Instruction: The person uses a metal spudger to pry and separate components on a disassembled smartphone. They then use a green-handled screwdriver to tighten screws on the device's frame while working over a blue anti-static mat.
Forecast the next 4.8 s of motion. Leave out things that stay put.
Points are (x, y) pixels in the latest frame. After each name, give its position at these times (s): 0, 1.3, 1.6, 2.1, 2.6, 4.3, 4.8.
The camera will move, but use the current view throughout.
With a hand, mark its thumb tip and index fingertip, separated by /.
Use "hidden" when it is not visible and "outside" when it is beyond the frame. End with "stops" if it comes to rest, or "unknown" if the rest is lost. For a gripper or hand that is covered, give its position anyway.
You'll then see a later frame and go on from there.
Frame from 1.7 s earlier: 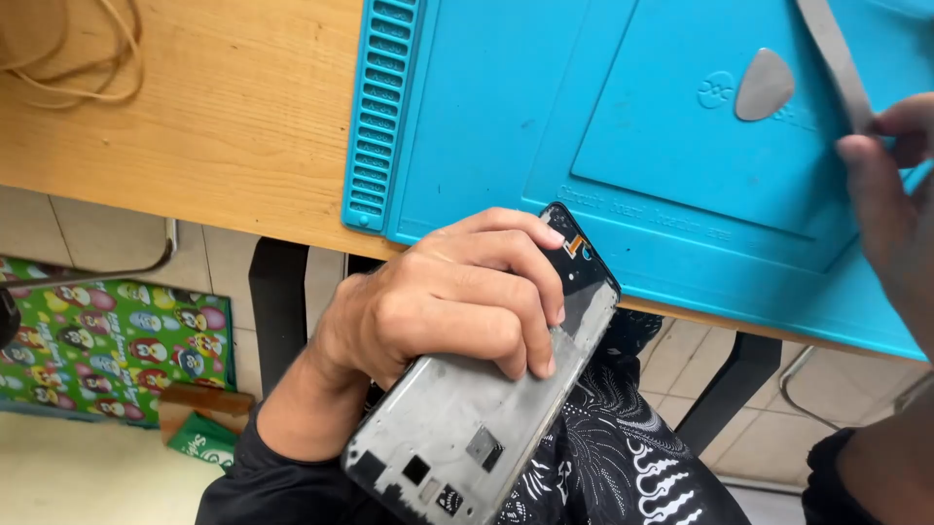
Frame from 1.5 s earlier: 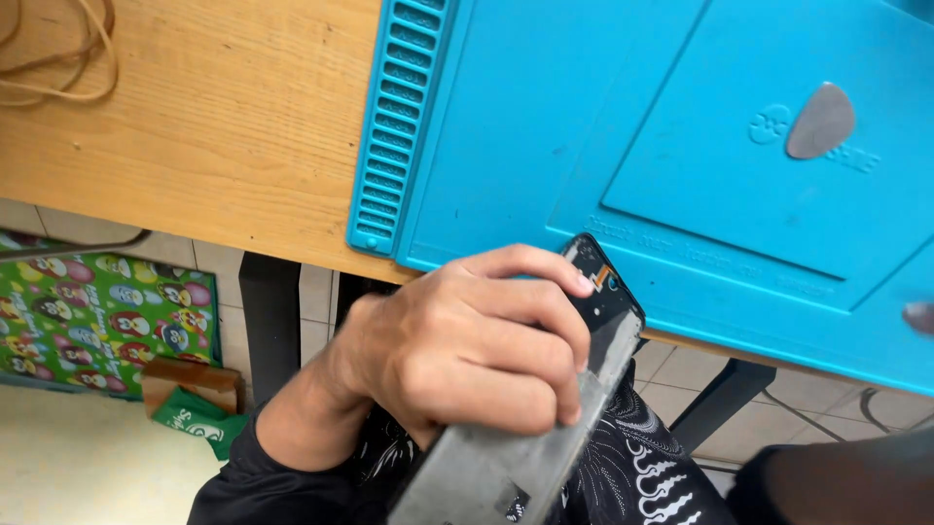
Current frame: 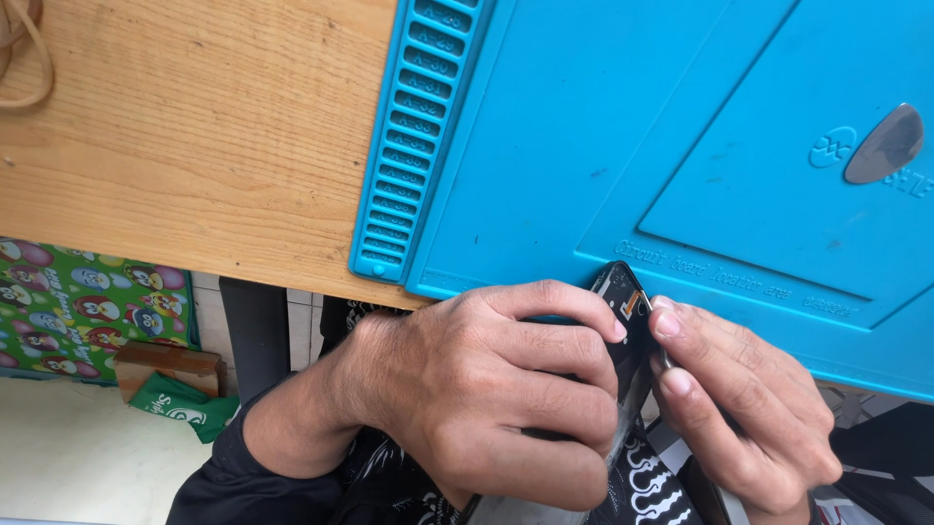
grey and black phone frame: (572, 426) (575, 439) (574, 436) (573, 442) (554, 443) (600, 449) (620, 432)
metal tweezers: (700, 445) hidden hidden (720, 470) (838, 406) outside (912, 217)
yellow toothbrush: hidden hidden hidden hidden hidden outside (836, 254)
left hand: (569, 478)/(583, 474) (554, 492)/(582, 469) (545, 509)/(584, 469) (556, 497)/(583, 472) (577, 440)/(555, 446) (617, 450)/(586, 456) (632, 444)/(593, 454)
right hand: (672, 380)/(669, 372) (680, 370)/(684, 377) (674, 365)/(676, 364) (676, 366)/(673, 362) (670, 307)/(697, 313) (827, 241)/(894, 219) (906, 302)/(874, 292)

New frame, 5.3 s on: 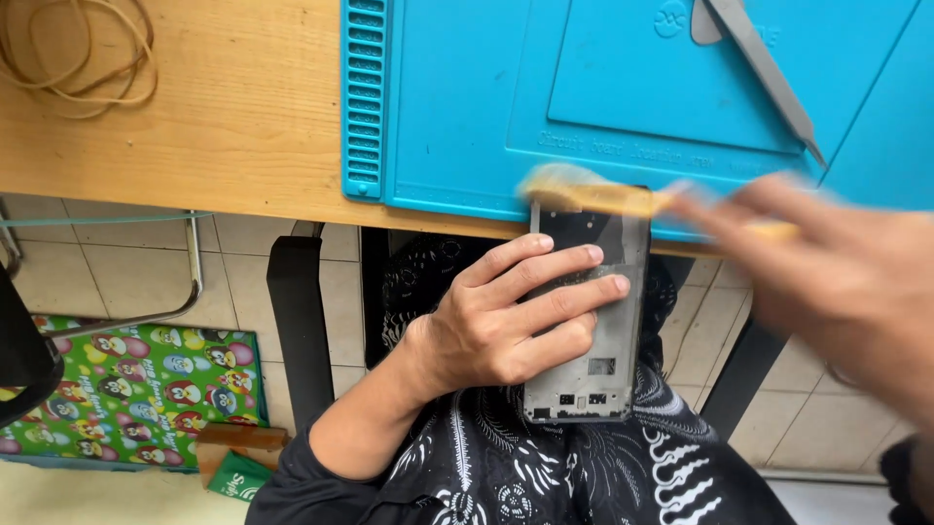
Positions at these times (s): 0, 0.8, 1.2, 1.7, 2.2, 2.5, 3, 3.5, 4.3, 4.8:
grey and black phone frame: (587, 306) (78, 429) (79, 517) (398, 500) outside (720, 404) (641, 121) (707, 282) stops
yellow toothbrush: (657, 204) (499, 360) (594, 123) outside (848, 128) (848, 128) (848, 128) (848, 128) (848, 128) hidden
phone display panel with orange flex cable: hidden hidden hidden hidden hidden hidden outside (846, 81) outside outside
left hand: (585, 303)/(571, 340) (28, 507)/(39, 426) outside outside outside (529, 434)/(648, 486) outside (563, 143)/outside outside (450, 462)/(436, 473)
right hand: (775, 248)/(682, 195) (600, 374)/(510, 338) (686, 203)/(592, 150) outside outside/(682, 472) (727, 448)/(677, 367) (664, 157)/(698, 22) (851, 331)/(875, 169) outside/(624, 487) outside

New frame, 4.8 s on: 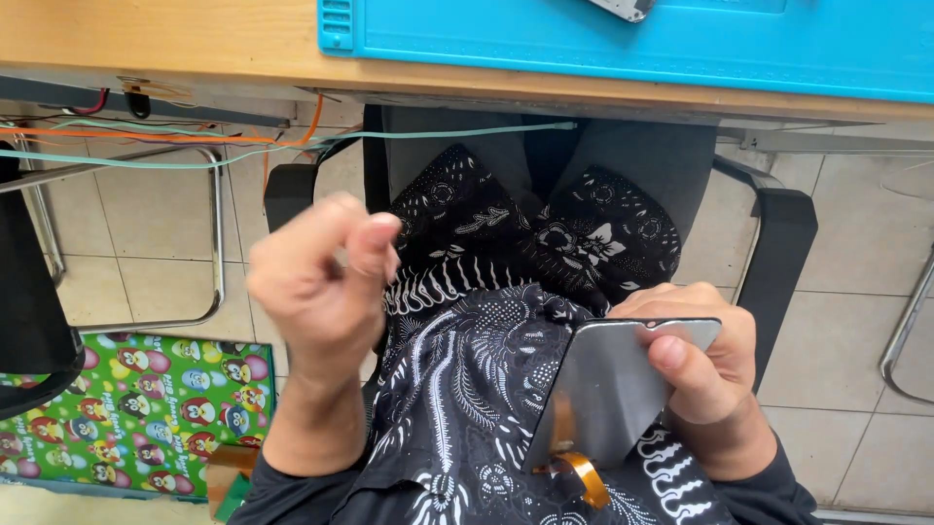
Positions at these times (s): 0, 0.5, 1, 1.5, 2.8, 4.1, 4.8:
phone display panel with orange flex cable: (613, 394) (568, 356) (511, 290) (515, 275) (526, 297) (509, 298) (523, 266)
left hand: (382, 219)/(384, 281) (572, 343)/(546, 318) (425, 227)/(450, 252) (423, 209)/(420, 205) (428, 308)/(430, 265) (417, 271)/(420, 234) (413, 205)/(423, 171)
right hand: (651, 338)/(683, 364) (612, 321)/(619, 347) (574, 318)/(566, 347) (665, 333)/(598, 327) (615, 283)/(620, 242) (591, 292)/(608, 236) (763, 226)/(718, 226)

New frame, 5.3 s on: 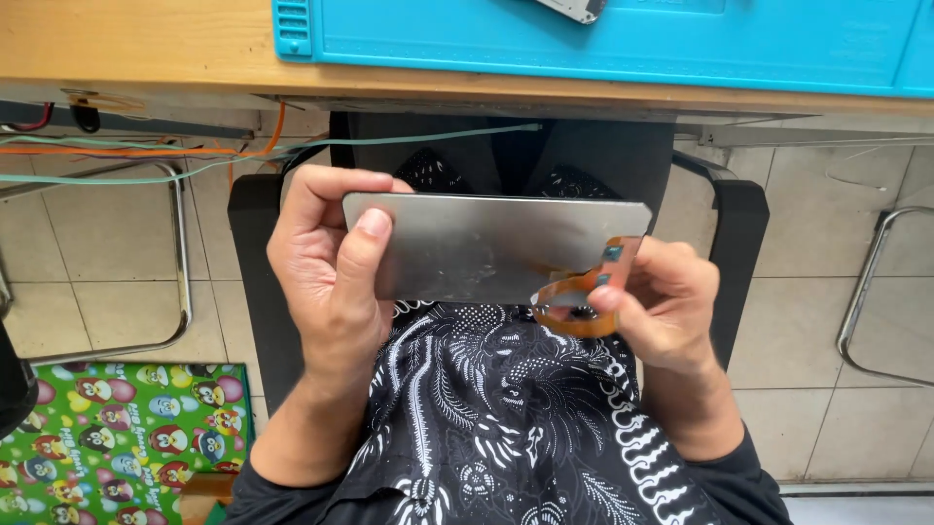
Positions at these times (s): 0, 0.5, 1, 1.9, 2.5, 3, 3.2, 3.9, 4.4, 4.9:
grey and black phone frame: (572, 7) (572, 7) (572, 7) outside outside outside stops
phone display panel with orange flex cable: (496, 254) (503, 278) (494, 313) (381, 174) (502, 119) (495, 50) (502, 5) outside (552, 1) (552, 1)
left hand: (374, 212)/(380, 191) (477, 246)/(466, 206) (428, 240)/(423, 217) (266, 142)/(267, 136) (430, 70)/(410, 27) outside outside (476, 49)/outside outside outside
right hand: (590, 292)/(604, 304) (573, 348)/(538, 267) (531, 367)/(540, 297) (499, 37)/outside outside outside outside outside outside outside

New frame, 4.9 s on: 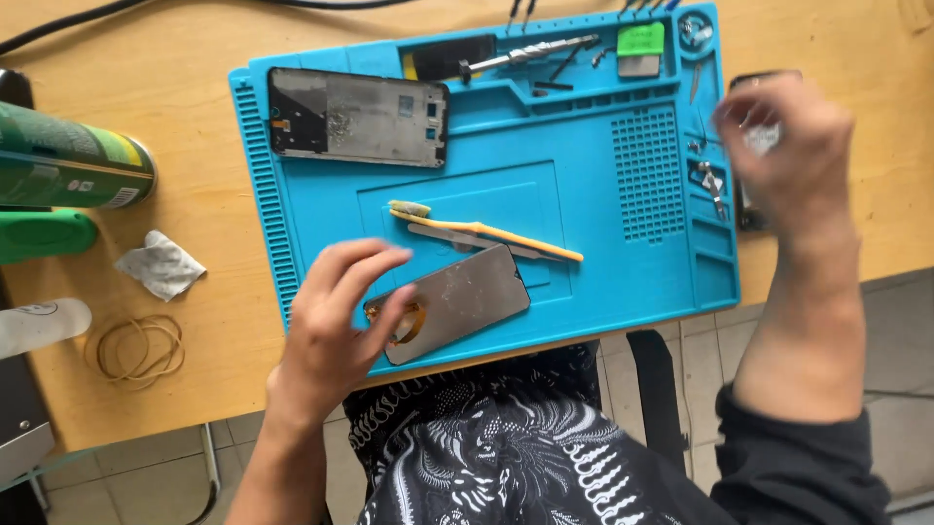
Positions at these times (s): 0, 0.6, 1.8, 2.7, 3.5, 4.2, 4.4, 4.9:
metal tweezers: (485, 244) (485, 244) (485, 244) (485, 244) (485, 244) (485, 244) (467, 242) (531, 171)
small narrow metal bracket: (712, 190) (712, 190) (586, 223) (343, 275) stops
left hand: (409, 285)/(405, 253) (715, 130)/(712, 125) (581, 217)/(578, 215) (318, 282)/(308, 259) (238, 313)/(222, 292) (254, 307)/(249, 284) (266, 304)/(266, 281) (424, 263)/(430, 250)
right hand: (717, 109)/(724, 108) (775, 158)/(776, 154) (659, 206)/(661, 199) (550, 243)/(549, 239) (541, 256)/(544, 246) (474, 232)/(480, 234) (477, 226)/(488, 236) (527, 195)/(520, 190)

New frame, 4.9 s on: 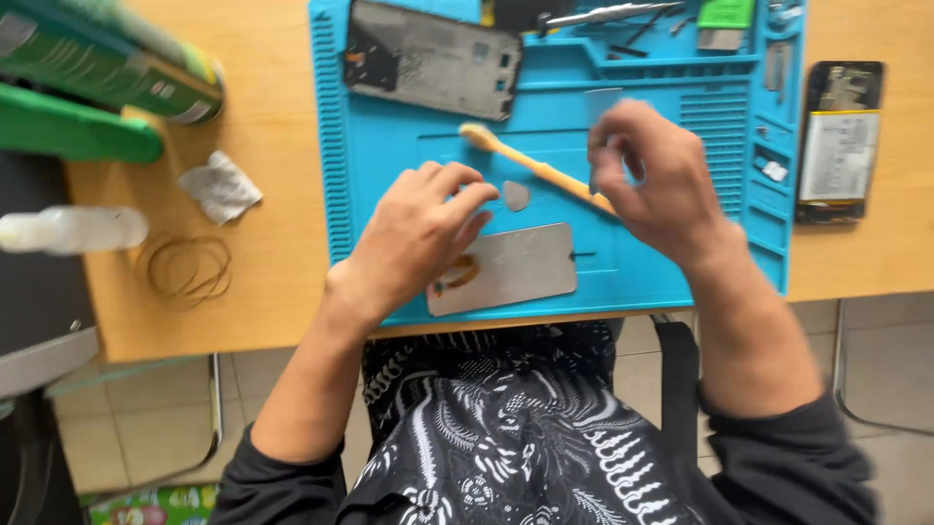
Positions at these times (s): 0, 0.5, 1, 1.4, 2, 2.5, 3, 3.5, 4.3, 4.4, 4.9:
metal tweezers: (604, 124) (882, 223) (858, 198) (858, 198) (859, 193) (864, 195) (862, 186) (872, 187) (735, 136) (674, 111) (620, 112)
grey metal opening pick: (515, 194) (518, 195) (516, 196) (514, 197) (514, 198) (512, 197) (510, 198) (508, 199) (470, 166) (464, 162) (437, 139)
left hand: (479, 210)/(490, 195) (520, 212)/(516, 184) (516, 212)/(512, 186) (515, 212)/(513, 185) (518, 212)/(514, 184) (518, 209)/(514, 184) (516, 211)/(514, 184) (517, 211)/(516, 183) (476, 163)/(475, 168) (424, 147)/(428, 134) (461, 302)/(435, 238)
right hand: (597, 148)/(591, 142) (844, 200)/(884, 204) (822, 173)/(855, 177) (820, 171)/(853, 177) (829, 169)/(853, 175) (830, 170)/(857, 175) (832, 166)/(854, 167) (837, 166)/(856, 165) (709, 128)/(698, 119) (673, 118)/(664, 105) (652, 138)/(659, 117)

